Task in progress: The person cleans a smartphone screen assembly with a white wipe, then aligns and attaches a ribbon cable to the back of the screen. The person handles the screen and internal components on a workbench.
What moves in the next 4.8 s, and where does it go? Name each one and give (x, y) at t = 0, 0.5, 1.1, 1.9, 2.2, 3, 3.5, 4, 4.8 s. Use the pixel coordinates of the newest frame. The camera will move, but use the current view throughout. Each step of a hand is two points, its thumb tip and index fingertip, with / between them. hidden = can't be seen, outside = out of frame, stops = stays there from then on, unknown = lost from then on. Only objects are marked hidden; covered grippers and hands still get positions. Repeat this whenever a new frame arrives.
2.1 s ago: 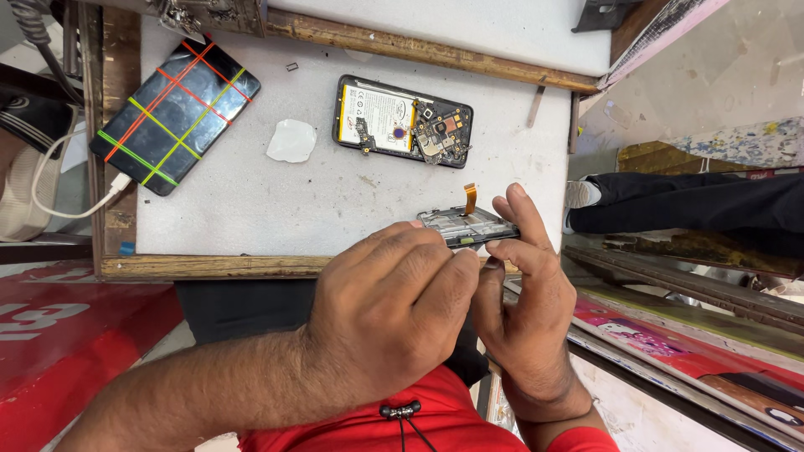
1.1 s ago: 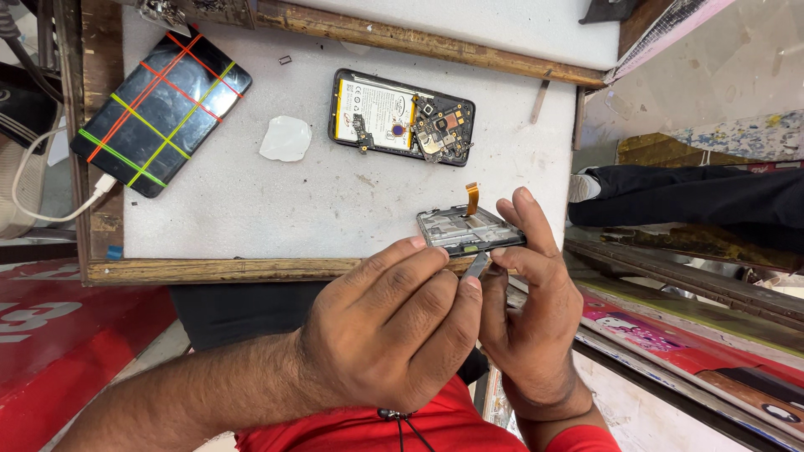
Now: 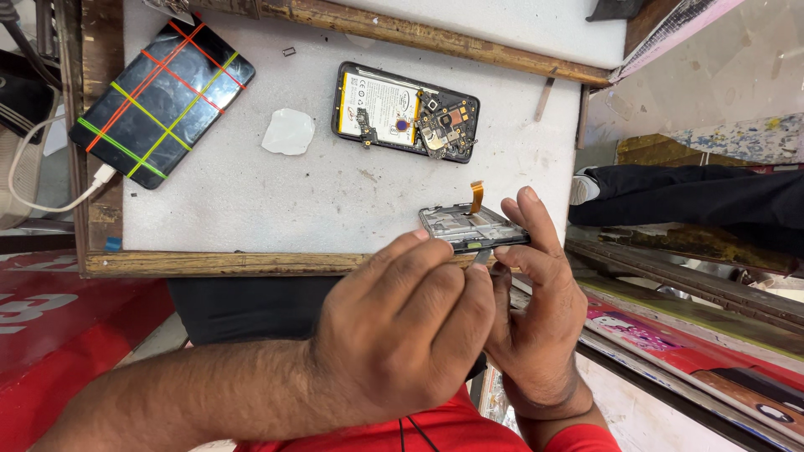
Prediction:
phone midframe, silver and black: (474, 227) (458, 235) (466, 194) (470, 205) (495, 199) (578, 210) (519, 187) (515, 196) (516, 195)
phone display panel with orange ribbon cable: (480, 244) (465, 251) (474, 210) (478, 222) (501, 218) (581, 230) (518, 201) (521, 205) (517, 197)
flat white wipe-like piece: (288, 132) (288, 132) (288, 132) (288, 132) (288, 132) (406, 125) (472, 171) (585, 212) (541, 209)
thin metal pry blade: (482, 257) (462, 262) (471, 211) (481, 228) (514, 233) (587, 243) (500, 212) hidden hidden
left hand: (485, 292)/(474, 270) (465, 298)/(463, 268) (460, 242)/(461, 220) (475, 257)/(475, 239) (505, 247)/(507, 232) (401, 155)/(375, 117) (462, 173)/(485, 147) (550, 225)/(571, 199) (518, 227)/(534, 200)
right hand: (491, 258)/(509, 251) (501, 270)/(509, 258) (503, 235)/(515, 218) (479, 241)/(513, 216) (500, 232)/(512, 214) (581, 235)/(601, 216) (509, 206)/(542, 185) (498, 209)/(536, 194) (483, 202)/(521, 188)

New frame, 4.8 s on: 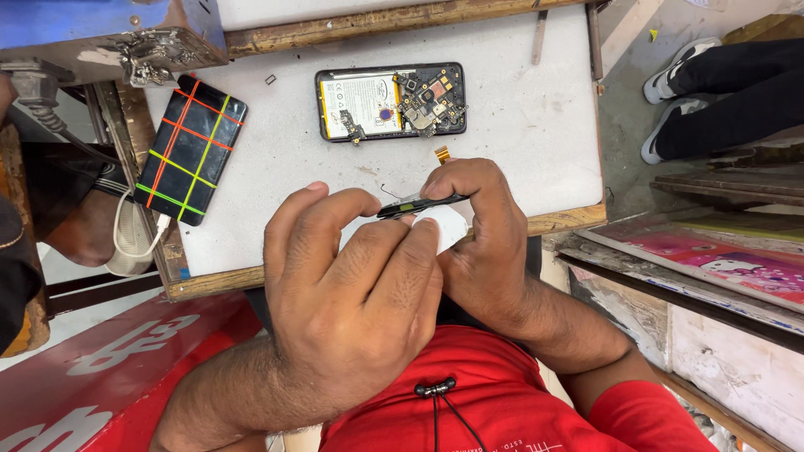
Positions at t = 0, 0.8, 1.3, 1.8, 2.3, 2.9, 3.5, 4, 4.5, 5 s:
phone midframe, silver and black: (425, 205) (427, 209) (411, 193) (403, 181) (421, 185) (404, 168) (400, 167) (385, 153) (407, 167) (384, 168)
phone display panel with orange ribbon cable: (427, 208) (430, 221) (415, 205) (410, 193) (426, 202) (417, 185) (415, 184) (411, 178) (407, 173) (384, 175)
flat white wipe-like piece: (437, 229) (449, 250) (425, 226) (419, 207) (279, 137) (339, 170) (334, 168) (340, 157) (269, 139) (342, 197)
left hand: (424, 256)/(426, 217) (432, 263)/(437, 240) (409, 239)/(413, 218) (404, 216)/(403, 199) (297, 134)/(283, 79) (358, 207)/(356, 175) (371, 203)/(357, 183) (377, 195)/(360, 186) (327, 176)/(322, 136) (364, 216)/(354, 201)
right hand: (406, 217)/(440, 191) (412, 223)/(446, 204) (408, 211)/(431, 192) (409, 197)/(426, 185) (408, 209)/(444, 189) (399, 193)/(438, 170) (406, 191)/(431, 169) (411, 177)/(408, 173) (418, 165)/(422, 167) (416, 167)/(418, 166)

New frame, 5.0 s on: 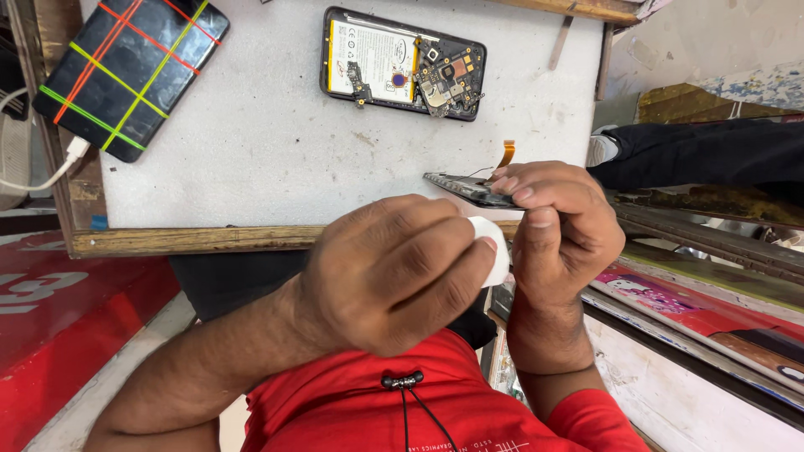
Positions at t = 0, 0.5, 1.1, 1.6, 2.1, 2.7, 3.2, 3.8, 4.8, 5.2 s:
phone midframe, silver and black: (475, 190) (482, 190) (483, 183) (484, 183) (476, 185) (495, 187) (493, 158) (520, 155) (519, 110) (514, 124)
phone display panel with orange ribbon cable: (472, 198) (481, 200) (483, 193) (488, 196) (484, 196) (494, 193) (493, 165) (520, 160) (528, 116) (523, 129)
flat white wipe-like piece: (491, 250) (513, 240) (517, 231) (519, 229) (513, 228) (497, 214) (489, 189) (517, 187) (502, 125) (510, 139)
left hand: (471, 264)/(475, 246) (498, 245)/(504, 232) (506, 233)/(517, 227) (507, 228)/(514, 220) (495, 230)/(497, 207) (512, 237)/(505, 160) (505, 173)/(502, 136) outside (454, 131)/(469, 109) (449, 158)/(461, 123)
right hand: (535, 202)/(520, 196) (538, 205)/(521, 199) (542, 198)/(525, 192) (541, 196)/(524, 193) (526, 201)/(510, 201) (529, 191)/(514, 188) (536, 160)/(519, 154) (593, 153)/(562, 143) (579, 99)/(535, 96) (561, 114)/(519, 108)

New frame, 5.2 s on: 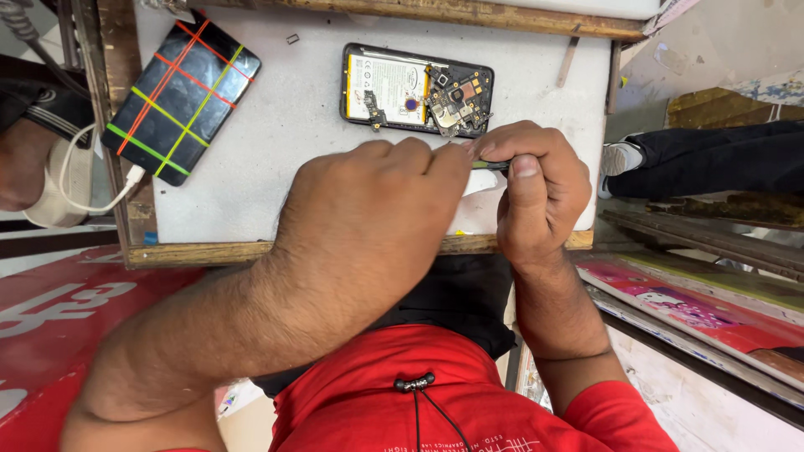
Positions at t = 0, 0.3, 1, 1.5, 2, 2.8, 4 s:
phone midframe, silver and black: (490, 164) (510, 163) (506, 154) (525, 96) (510, 100) (480, 136) (457, 180)
phone display panel with orange ribbon cable: (498, 168) (515, 168) (515, 165) (514, 133) (505, 124) (467, 162) (458, 192)
flat white wipe-like piece: (480, 181) (502, 182) (483, 170) (497, 115) (463, 123) (428, 181) (424, 201)
left hand: (432, 196)/(440, 169) (444, 193)/(451, 167) (453, 183)/(444, 166) (483, 131)/(474, 105) (468, 140)/(447, 133) (421, 195)/(407, 193) (390, 203)/(413, 183)
right hand: (526, 157)/(496, 150) (546, 155)/(516, 151) (552, 137)/(521, 140) (461, 135)/(543, 102) (455, 141)/(528, 93) (497, 191)/(483, 141) (503, 185)/(485, 130)

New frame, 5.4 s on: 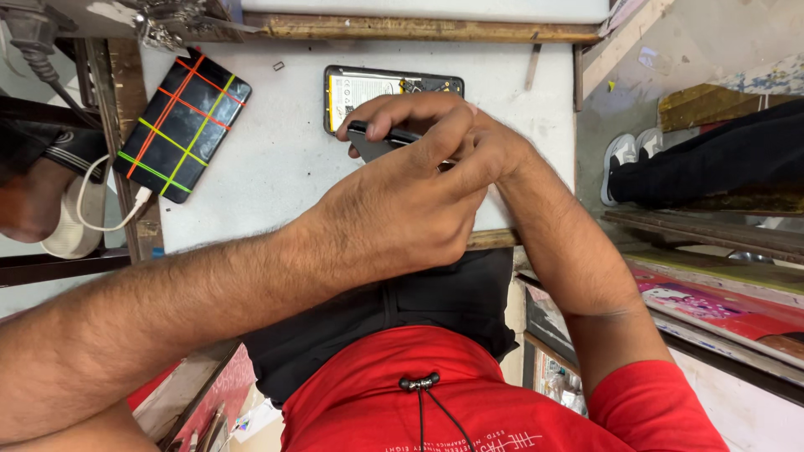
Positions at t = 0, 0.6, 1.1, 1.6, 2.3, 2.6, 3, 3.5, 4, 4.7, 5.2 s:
phone midframe, silver and black: (389, 131) (390, 139) (394, 138) (415, 129) (411, 117) (436, 114) (431, 142) (432, 142) (443, 154) (447, 166) (409, 161)
phone display panel with orange ribbon cable: (381, 148) (392, 171) (387, 178) (388, 165) (334, 142) (300, 116) (284, 106) (260, 107) (255, 93) (339, 66) (298, 57)
left hand: (444, 201)/(450, 182) (440, 231)/(439, 211) (444, 226)/(442, 208) unknown
right hand: (412, 117)/(378, 136) (429, 136)/(371, 140) (435, 152)/(384, 131) (411, 157)/(396, 96) (402, 154)/(428, 82) (434, 150)/(496, 87) (439, 170)/(507, 136) (455, 156)/(509, 105) (468, 159)/(502, 111) (471, 169)/(507, 115) (439, 165)/(464, 113)

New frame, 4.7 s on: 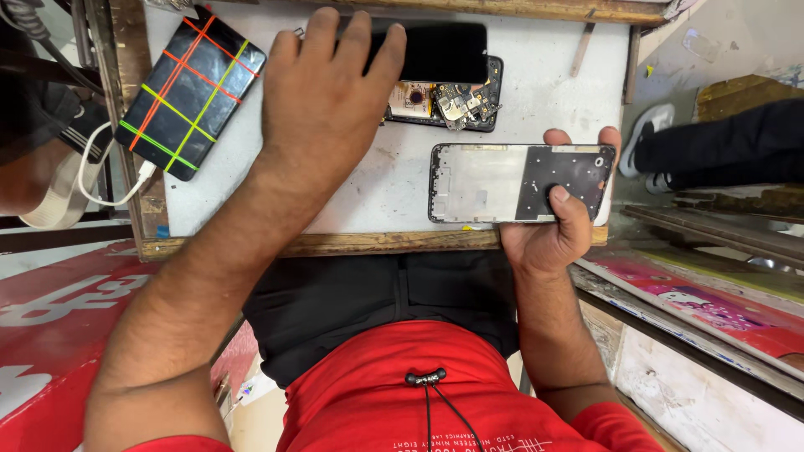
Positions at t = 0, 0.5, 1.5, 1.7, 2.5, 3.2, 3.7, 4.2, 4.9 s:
phone midframe, silver and black: (521, 183) (479, 176) (440, 195) (437, 197) (463, 182) (457, 183) (463, 178) (358, 156) (353, 170)
phone display panel with orange ribbon cable: (408, 51) (354, 36) stops
left hand: (367, 73)/(388, 26) (403, 168)/(388, 162) (381, 130)/(375, 124) (375, 132)/(369, 133) (381, 132)/(378, 131) (378, 142)/(375, 129) (375, 153)/(367, 123) (363, 227)/(333, 102) (356, 222)/(322, 125)
right hand: (556, 192)/(607, 126) (515, 183)/(551, 119) (453, 216)/(472, 205) (450, 213)/(464, 209) (484, 201)/(529, 185) (474, 202)/(515, 187) (482, 199)/(537, 162) (471, 190)/(446, 125) (447, 174)/(445, 125)

